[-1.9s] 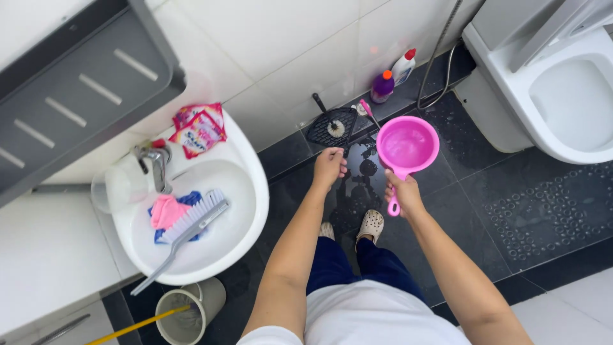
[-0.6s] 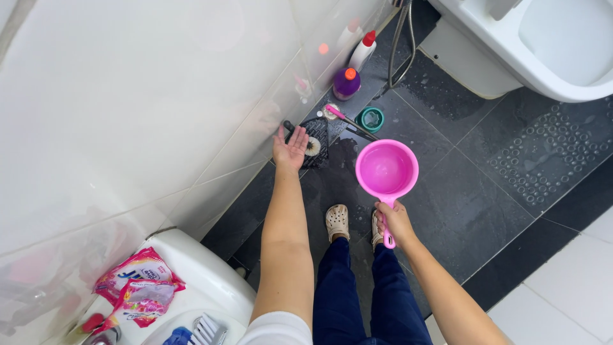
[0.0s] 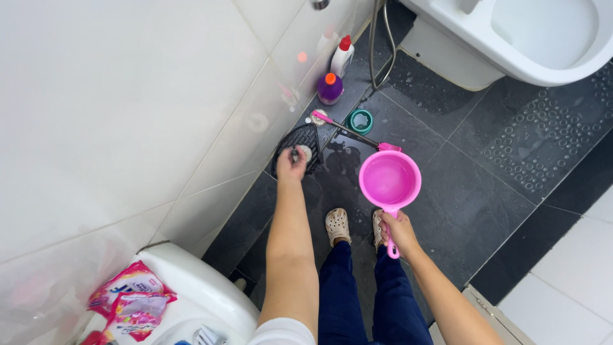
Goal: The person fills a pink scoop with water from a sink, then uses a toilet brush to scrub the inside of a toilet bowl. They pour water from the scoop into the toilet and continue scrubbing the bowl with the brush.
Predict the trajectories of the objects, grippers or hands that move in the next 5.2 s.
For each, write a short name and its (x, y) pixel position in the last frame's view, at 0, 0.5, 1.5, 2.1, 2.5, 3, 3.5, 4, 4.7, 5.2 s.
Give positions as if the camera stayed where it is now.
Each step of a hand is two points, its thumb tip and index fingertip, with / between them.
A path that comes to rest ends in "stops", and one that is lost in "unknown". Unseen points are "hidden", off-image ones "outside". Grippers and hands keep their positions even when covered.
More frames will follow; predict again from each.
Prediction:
pink plastic water scoop: (390, 186) (465, 192) outside outside outside outside outside outside outside outside
black-handled toilet brush: (299, 154) (377, 164) (569, 33) outside outside outside outside (601, 1) outside outside
left hand: (289, 146)/(291, 146) (391, 191)/(391, 188) (555, 70)/(545, 68) (523, 22)/(511, 24) (524, 17)/(515, 18) outside/(516, 1) outside (594, 19)/(582, 23) outside (563, 9)/(551, 15)
right hand: (381, 214)/(380, 216) (449, 220)/(451, 227) outside outside outside outside outside outside outside outside

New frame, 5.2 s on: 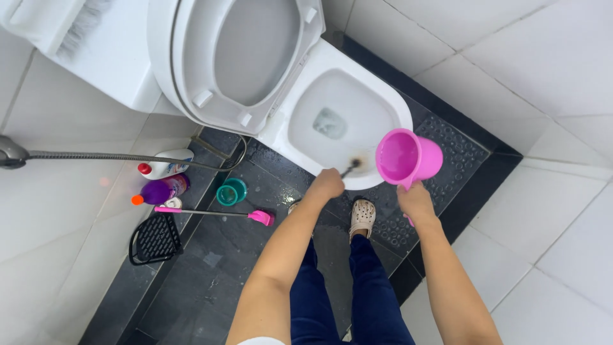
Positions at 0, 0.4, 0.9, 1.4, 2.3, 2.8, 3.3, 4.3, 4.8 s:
pink plastic water scoop: (406, 161) (426, 162) (380, 200) (277, 272) (193, 278) (186, 258) (189, 247) (197, 266) (201, 337)
black-handled toilet brush: (349, 170) (362, 161) (325, 183) (218, 269) (146, 272) (154, 239) (137, 240) stops
white cleaner bottle with red cap: (167, 164) (167, 164) (167, 164) (167, 164) (167, 164) (167, 164) (169, 177) (149, 221) (156, 280)
left hand: (338, 184)/(334, 183) (362, 180)/(360, 180) (325, 228)/(321, 220) (221, 315)/(215, 306) (129, 288)/(121, 287) (134, 246)/(125, 244) (150, 209)/(135, 203) (96, 264)/(82, 257) outside
right hand: (400, 183)/(406, 185) (419, 186)/(426, 190) (380, 223)/(382, 227) (278, 295)/(285, 299) (200, 300)/(211, 300) (190, 279)/(201, 280) (191, 268)/(199, 269) (196, 289)/(203, 293) outside

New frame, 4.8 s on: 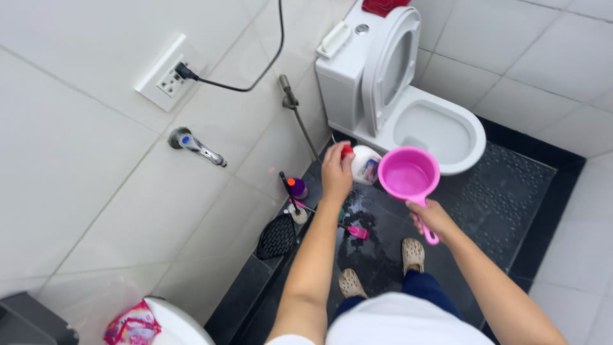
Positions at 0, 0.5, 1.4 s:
pink plastic water scoop: (410, 179) (438, 166) (385, 87)
white cleaner bottle with red cap: (362, 163) (390, 148) (347, 122)
left hand: (351, 152)/(347, 142) (400, 148)/(391, 136) (347, 113)/(340, 102)
right hand: (408, 202)/(413, 212) (445, 191)/(449, 196) (391, 102)/(388, 117)

